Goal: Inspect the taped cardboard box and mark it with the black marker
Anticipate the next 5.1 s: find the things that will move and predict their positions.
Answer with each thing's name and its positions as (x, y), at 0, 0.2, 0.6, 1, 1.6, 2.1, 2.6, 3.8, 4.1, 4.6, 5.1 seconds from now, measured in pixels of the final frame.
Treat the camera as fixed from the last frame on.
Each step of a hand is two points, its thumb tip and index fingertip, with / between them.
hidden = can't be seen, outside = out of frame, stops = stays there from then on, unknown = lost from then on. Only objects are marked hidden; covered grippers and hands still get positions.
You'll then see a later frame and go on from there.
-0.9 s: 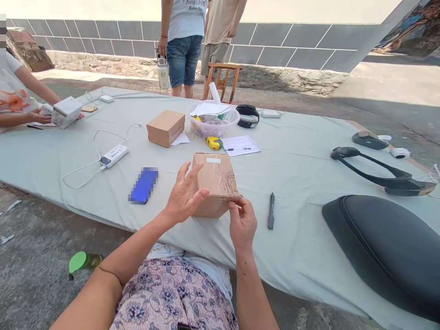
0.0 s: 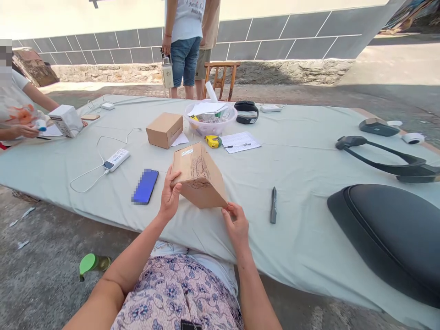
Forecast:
taped cardboard box: (200, 176) (208, 178) (208, 182) (209, 182) (233, 187) (227, 181) (224, 180) (200, 192) (198, 200) (213, 187) (211, 188)
left hand: (179, 183)/(180, 173) (178, 182)/(179, 176) (178, 186)/(180, 181) (183, 190)/(181, 184) (200, 208)/(201, 209) (202, 210)/(204, 211) (202, 211)/(199, 219) (175, 210)/(176, 196) (179, 229)/(171, 198) (201, 208)/(200, 194) (192, 206)/(198, 195)
right hand: (223, 209)/(226, 203) (226, 209)/(236, 199) (223, 210)/(229, 197) (221, 210)/(232, 196) (260, 214)/(265, 206) (246, 205)/(246, 194) (243, 202)/(243, 191) (212, 222)/(210, 210) (215, 227)/(221, 206) (210, 211)/(223, 203) (224, 216)/(224, 203)

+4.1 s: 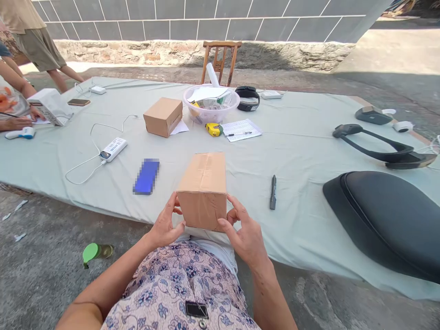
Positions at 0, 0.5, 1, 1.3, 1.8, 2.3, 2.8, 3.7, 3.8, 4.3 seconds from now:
taped cardboard box: (203, 190) (218, 176) (216, 178) (214, 177) (217, 175) (214, 177) (215, 178) (215, 178) (214, 177) (211, 175)
left hand: (184, 219)/(176, 188) (206, 198)/(204, 184) (196, 196)/(202, 185) (192, 200)/(194, 187) (190, 202)/(194, 190) (198, 203)/(207, 196) (208, 201)/(203, 194) (191, 197)/(193, 186) (190, 196)/(191, 184) (189, 194)/(187, 181)
right hand: (222, 216)/(227, 195) (216, 201)/(228, 192) (229, 205)/(229, 192) (220, 210)/(220, 206) (212, 208)/(211, 213) (228, 209)/(229, 211) (221, 203)/(236, 191) (225, 209)/(227, 204) (224, 211)/(228, 200) (220, 213)/(224, 199)

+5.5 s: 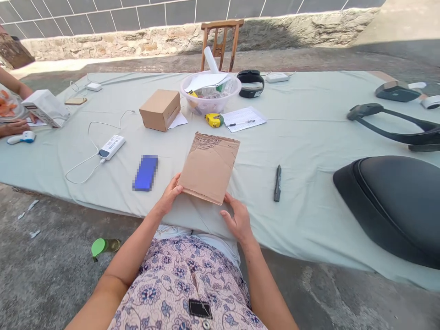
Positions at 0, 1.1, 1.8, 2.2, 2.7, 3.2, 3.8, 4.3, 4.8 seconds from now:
taped cardboard box: (209, 168) (222, 159) (223, 158) (224, 159) (221, 159) (221, 159) (223, 158) (226, 157) (227, 157)
black marker: (278, 183) (278, 183) (278, 183) (278, 183) (277, 178) (269, 192) (253, 200) (223, 202) (208, 202)
left hand: (181, 185)/(185, 171) (200, 178)/(183, 148) (208, 158)/(209, 143) (208, 158)/(210, 144) (211, 167)/(207, 144) (208, 171)/(201, 145) (204, 177)/(196, 153) (197, 185)/(198, 168) (194, 185)/(198, 169)
right hand: (221, 210)/(222, 191) (225, 187)/(230, 183) (226, 188)/(230, 182) (226, 189)/(230, 182) (267, 188)/(267, 182) (263, 197)/(268, 188) (243, 205)/(249, 198) (222, 206)/(222, 200) (210, 205)/(207, 200)

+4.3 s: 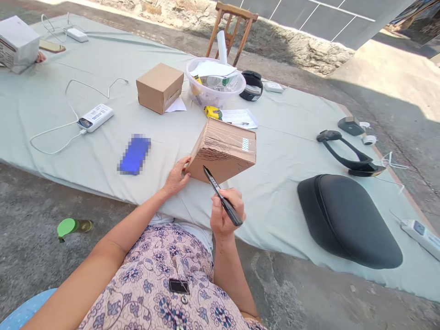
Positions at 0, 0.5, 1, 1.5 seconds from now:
black marker: (222, 195) (207, 194) (256, 194) (243, 187)
right hand: (217, 198)/(220, 193) (205, 197)/(204, 192) (247, 197)/(252, 191) (228, 195)/(236, 189)

